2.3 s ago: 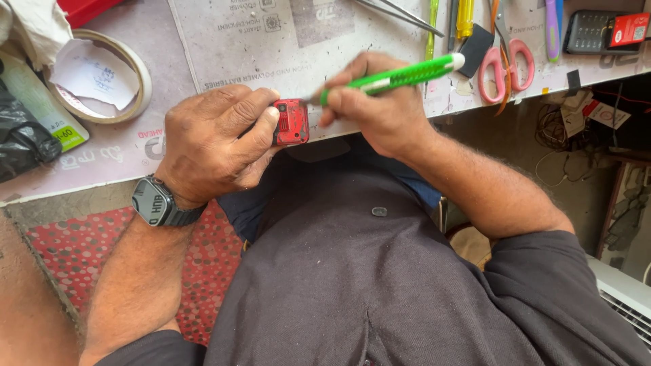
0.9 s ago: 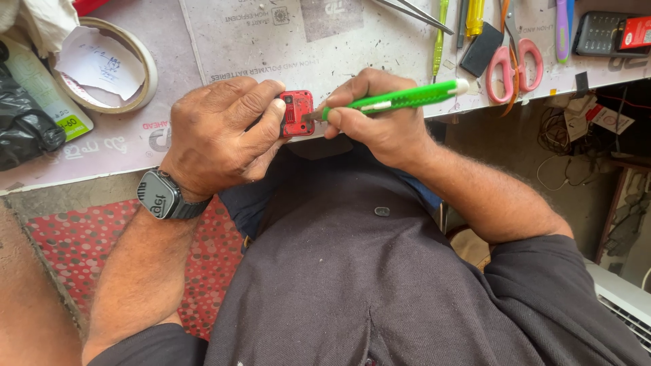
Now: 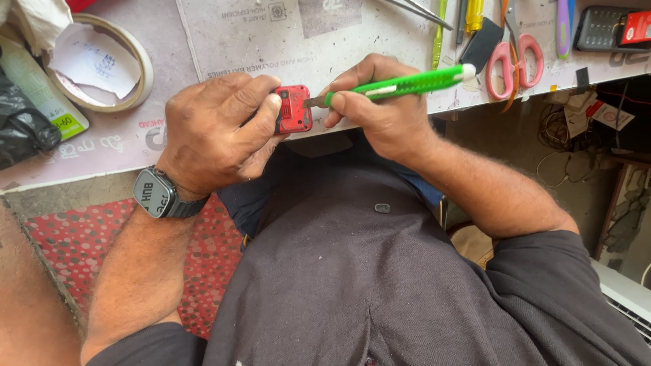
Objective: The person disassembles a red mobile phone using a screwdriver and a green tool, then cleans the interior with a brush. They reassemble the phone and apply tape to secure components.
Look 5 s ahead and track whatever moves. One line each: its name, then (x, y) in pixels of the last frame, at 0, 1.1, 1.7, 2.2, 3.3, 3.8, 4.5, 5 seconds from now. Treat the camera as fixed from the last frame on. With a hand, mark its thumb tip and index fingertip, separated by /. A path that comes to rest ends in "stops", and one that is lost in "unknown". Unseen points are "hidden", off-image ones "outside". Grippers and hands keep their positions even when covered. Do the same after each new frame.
green utility knife: (399, 86) (397, 90) (401, 94) (400, 87) (391, 86) (388, 97) (389, 101) (398, 89)
right hand: (338, 96)/(342, 91) (337, 98)/(339, 94) (341, 98)/(344, 92) (340, 97)/(342, 89) (338, 93)/(341, 87) (332, 99)/(335, 95) (331, 116)/(333, 111) (341, 98)/(343, 91)

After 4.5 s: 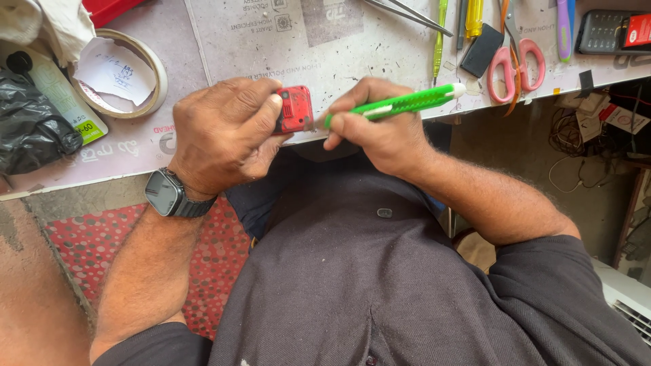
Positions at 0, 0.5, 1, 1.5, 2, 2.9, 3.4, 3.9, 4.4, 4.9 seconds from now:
red mobile phone: (292, 110) (290, 105) (291, 106) (292, 109) (291, 106) (289, 106) (286, 103) (288, 105) (288, 104) (280, 102)
green utility knife: (393, 106) (401, 94) (397, 98) (396, 98) (394, 95) (393, 89) (399, 90) (393, 89) (392, 90) (393, 114)
left hand: (291, 131)/(276, 103) (293, 123)/(274, 100) (289, 126)/(276, 103) (290, 129)/(275, 106) (291, 124)/(275, 101) (289, 128)/(274, 103) (284, 122)/(271, 93) (289, 122)/(273, 99) (286, 122)/(272, 99) (268, 127)/(262, 95)
right hand: (336, 121)/(338, 116) (345, 103)/(347, 97) (339, 107)/(342, 101) (339, 105)/(342, 101) (336, 108)/(340, 104) (336, 101)/(341, 99) (339, 107)/(341, 105) (336, 103)/(340, 100) (335, 104)/(339, 102) (332, 144)/(334, 127)

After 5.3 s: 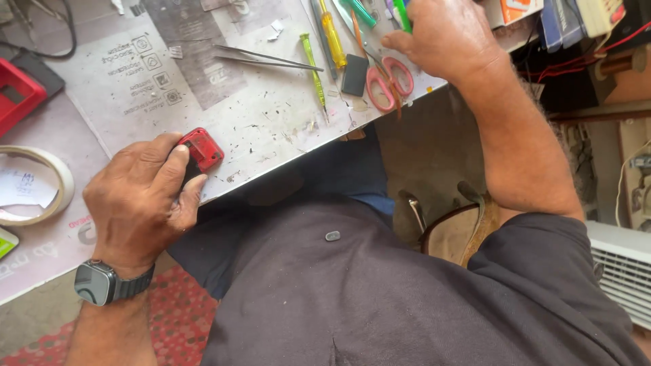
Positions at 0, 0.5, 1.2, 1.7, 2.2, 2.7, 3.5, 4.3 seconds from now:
red mobile phone: (198, 153) (213, 143) (216, 141) (219, 134) stops
green utility knife: (402, 14) (389, 35) stops
left hand: (197, 177)/(183, 151) (211, 173)/(195, 141) (218, 168)/(205, 138) (219, 163)/(203, 132) stops
right hand: (383, 40)/(408, 21) (250, 145)/(249, 134) (249, 145)/(244, 137) (253, 167)/(237, 138) (249, 165)/(221, 144) (238, 157)/(227, 148) (224, 153)/(242, 139) (252, 141)/(249, 123)

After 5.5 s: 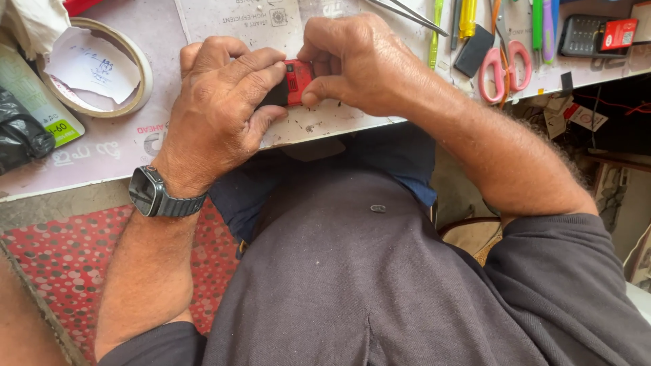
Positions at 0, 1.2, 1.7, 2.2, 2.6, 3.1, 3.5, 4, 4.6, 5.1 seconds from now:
red mobile phone: (290, 83) (287, 82) (285, 86) (275, 86) (267, 84) (265, 87) (271, 84) (279, 84) (292, 82) (291, 84)
blue toothbrush: (555, 18) (555, 18) (555, 18) (555, 18) hidden hidden hidden outside (386, 63) (350, 95)
purple and green toothbrush: (548, 32) (548, 32) (548, 32) (548, 32) outside outside outside (556, 24) stops
left hand: (283, 117)/(281, 74) (282, 112)/(277, 70) (279, 113)/(274, 73) (263, 107)/(265, 68) (261, 108)/(259, 62) (258, 110)/(257, 64) (261, 107)/(260, 63) (272, 107)/(271, 64) (286, 110)/(283, 67) (283, 115)/(283, 68)
right hand: (309, 100)/(318, 64) (287, 41)/(306, 40) (301, 77)/(299, 60) (402, 42)/(411, 41) outside (508, 1)/outside outside outside (415, 69)/(401, 63) (384, 94)/(351, 80)

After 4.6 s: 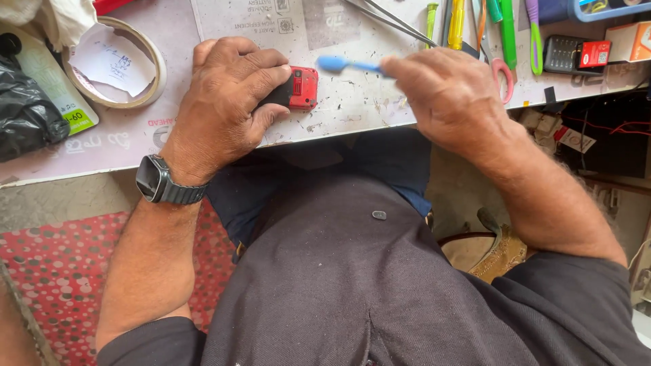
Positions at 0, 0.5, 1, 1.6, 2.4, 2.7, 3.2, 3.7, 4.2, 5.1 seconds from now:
red mobile phone: (294, 88) (293, 90) (291, 94) (291, 92) (286, 92) (273, 93) (274, 79) (284, 76) (292, 76) (273, 99)
blue toothbrush: (381, 70) (348, 100) (345, 90) (350, 99) (360, 94) (429, 51) (474, 48) (524, 44) stops
metal tweezers: (391, 20) (391, 20) (391, 20) (391, 20) (391, 20) (391, 20) (391, 20) (392, 7) (349, 91) (328, 102)
left hand: (288, 115)/(286, 74) (285, 120)/(286, 75) (285, 121)/(285, 76) (284, 122)/(282, 81) (275, 122)/(274, 82) (264, 114)/(266, 75) (258, 106)/(265, 72) (273, 100)/(271, 68) (289, 106)/(287, 44) (275, 133)/(278, 70)
right hand: (409, 80)/(397, 74) (380, 103)/(349, 88) (369, 96)/(344, 86) (381, 111)/(355, 94) (377, 106)/(358, 89) (444, 82)/(430, 65) (469, 20)/(467, 13) (389, 19)/(389, 7) (357, 92)/(353, 78) (343, 113)/(331, 104)

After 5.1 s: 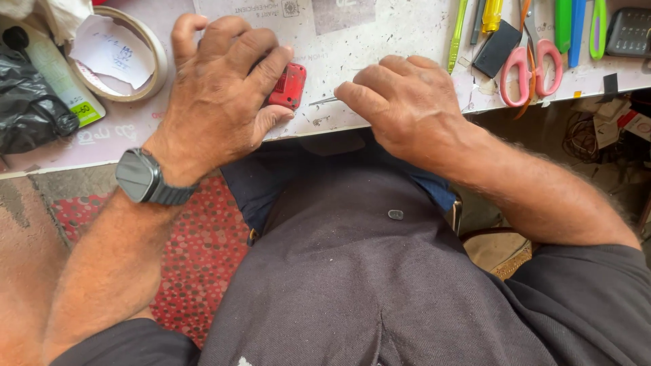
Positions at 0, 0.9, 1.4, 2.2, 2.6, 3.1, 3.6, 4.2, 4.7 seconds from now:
red mobile phone: (285, 85) (285, 90) (285, 90) (282, 84) (288, 65) stops
metal tweezers: (330, 100) (321, 83) (318, 91) (323, 83) (325, 73) stops
left hand: (288, 121)/(289, 55) (291, 125)/(288, 65) (292, 126)/(287, 67) (291, 118)/(282, 60) (303, 98)/(276, 40) stops
right hand: (359, 102)/(345, 93) (333, 97)/(337, 90) (332, 97)/(333, 94) (331, 89)/(338, 88) (329, 77)/(340, 75) (339, 74)/(345, 78) (334, 76)/(347, 76) stops

